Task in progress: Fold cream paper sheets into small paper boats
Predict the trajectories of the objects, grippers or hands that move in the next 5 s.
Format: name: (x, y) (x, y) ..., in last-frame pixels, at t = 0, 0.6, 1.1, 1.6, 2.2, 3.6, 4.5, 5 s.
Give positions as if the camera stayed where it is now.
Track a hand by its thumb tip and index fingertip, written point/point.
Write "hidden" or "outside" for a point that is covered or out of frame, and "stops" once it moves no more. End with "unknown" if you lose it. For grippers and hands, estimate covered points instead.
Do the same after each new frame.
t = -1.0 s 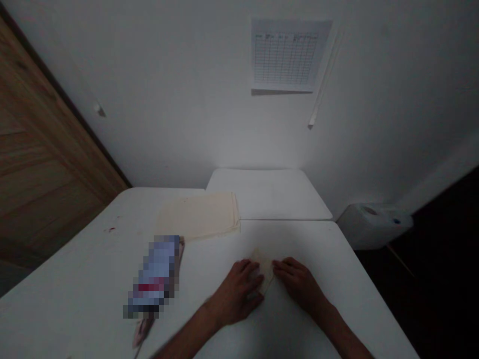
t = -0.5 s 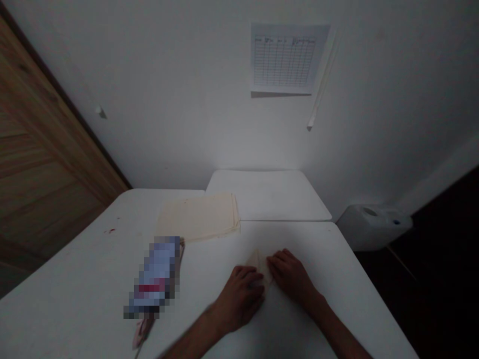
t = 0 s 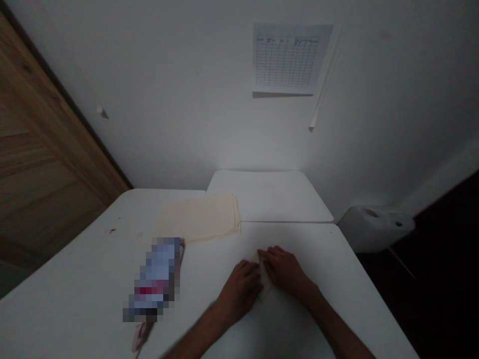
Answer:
left hand: (260, 286)/(263, 283) (260, 288)/(265, 267) (261, 285)/(265, 271) (259, 285)/(266, 267) (257, 282)/(265, 271) (251, 301)/(262, 279) (250, 283)/(264, 264) (249, 278)/(263, 264)
right hand: (266, 262)/(258, 253) (268, 263)/(264, 261) (277, 272)/(272, 268) (278, 273)/(273, 268) (267, 261)/(259, 255) (268, 263)/(258, 252) (278, 278)/(269, 270) (277, 274)/(270, 273)

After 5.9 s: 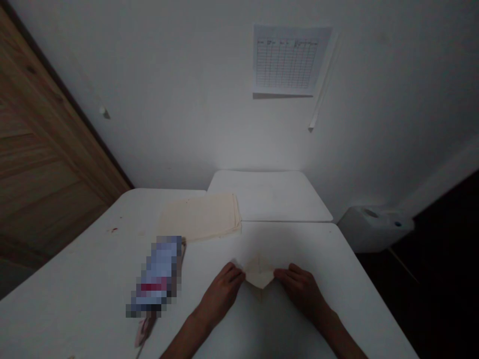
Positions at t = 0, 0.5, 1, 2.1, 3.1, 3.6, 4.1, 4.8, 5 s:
left hand: (242, 279)/(249, 282) (242, 273)/(246, 278) (245, 275)/(247, 278) (251, 279)/(261, 276) (244, 268)/(245, 273) (243, 272)/(250, 270) (242, 280)/(260, 272) stops
right hand: (283, 277)/(275, 277) (283, 277)/(275, 274) (281, 273)/(275, 268) (278, 276)/(275, 277) (276, 267)/(279, 272) (276, 266)/(278, 272) (276, 266)/(278, 272) (271, 279)/(261, 276) (275, 275)/(268, 272)

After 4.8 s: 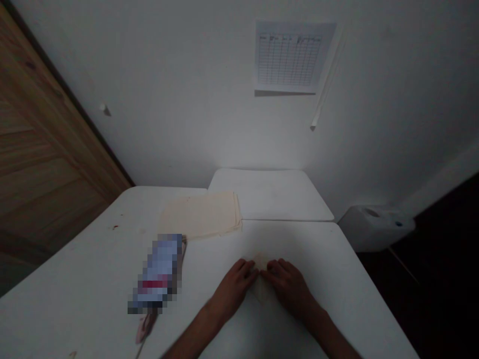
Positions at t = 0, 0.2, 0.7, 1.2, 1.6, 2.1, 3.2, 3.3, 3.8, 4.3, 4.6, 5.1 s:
left hand: (247, 278)/(260, 273) (245, 278)/(259, 273) (247, 277)/(254, 270) (247, 277)/(251, 283) (246, 276)/(249, 282) (248, 269)/(246, 276) (246, 270)/(246, 276) (245, 273)/(248, 274) (243, 284)/(248, 278) (240, 290)/(252, 277) (242, 293)/(255, 278) (249, 288)/(256, 284)
right hand: (272, 278)/(262, 274) (276, 274)/(269, 271) (282, 274)/(277, 269) (282, 275)/(280, 279) (282, 274)/(282, 277) (281, 270)/(282, 273) (264, 284)/(255, 276) (264, 284)/(255, 276) (264, 285)/(255, 276) (264, 285)/(255, 276) (265, 284)/(256, 275) (277, 284)/(265, 274)

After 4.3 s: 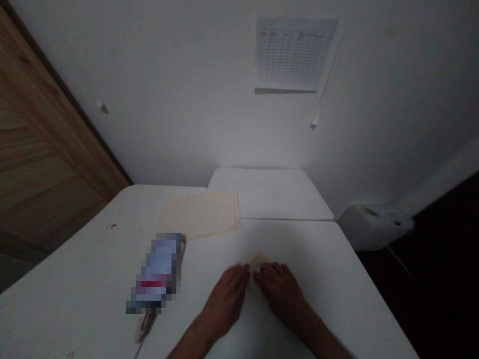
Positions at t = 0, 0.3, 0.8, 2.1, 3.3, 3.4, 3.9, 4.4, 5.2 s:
left hand: (239, 289)/(251, 277) (241, 292)/(254, 278) (248, 288)/(255, 283) (254, 271)/(260, 272) (251, 272)/(257, 270) (250, 272)/(257, 272) (247, 275)/(256, 273) (243, 278)/(255, 275) (232, 290)/(240, 277)
right hand: (263, 284)/(254, 276) (264, 283)/(255, 275) (276, 284)/(265, 274) (269, 267)/(264, 267) (269, 266)/(268, 262) (269, 266)/(268, 263) (267, 265)/(263, 257) (263, 276)/(257, 277) (265, 280)/(258, 280)

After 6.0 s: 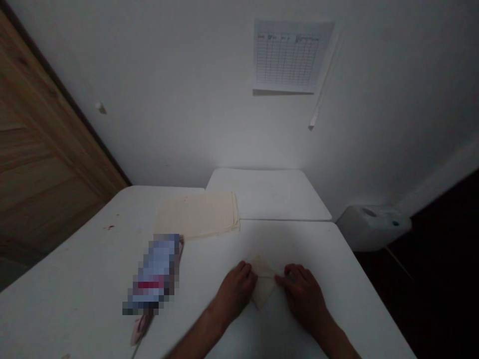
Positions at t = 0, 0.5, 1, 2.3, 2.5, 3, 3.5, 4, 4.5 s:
left hand: (250, 282)/(254, 285) (251, 281)/(262, 270) (243, 280)/(255, 274) (245, 275)/(249, 269) (247, 270)/(250, 272) (243, 284)/(251, 281) (248, 281)/(254, 281) (241, 275)/(246, 265) (242, 272)/(245, 277)
right hand: (286, 285)/(275, 279) (290, 284)/(282, 282) (288, 283)/(282, 282) (276, 274)/(275, 275) (276, 269)/(276, 271) (277, 280)/(270, 281) (268, 277)/(264, 277) (270, 272)/(267, 260) (272, 270)/(271, 275)

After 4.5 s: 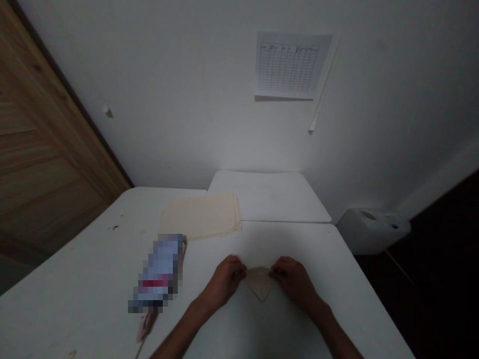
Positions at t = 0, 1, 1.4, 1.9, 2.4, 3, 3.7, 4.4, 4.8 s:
folded cream paper: (260, 280) (268, 281) (268, 282) (268, 282) (267, 286) (268, 286) (269, 281) (263, 283) (262, 286)
left hand: (244, 272)/(247, 277) (264, 306)/(268, 284) (264, 304)/(268, 286) (264, 302)/(268, 285) (264, 302)/(269, 285) (263, 303)/(270, 285) (263, 303)/(269, 286) (259, 295)/(265, 289) (256, 292)/(263, 293)
right hand: (273, 270)/(272, 275) (281, 278)/(272, 276) (284, 281)/(272, 276) (279, 279)/(273, 275) (276, 288)/(266, 277) (277, 289)/(264, 274) (285, 283)/(280, 272) (271, 280)/(268, 281) (269, 283)/(261, 280)

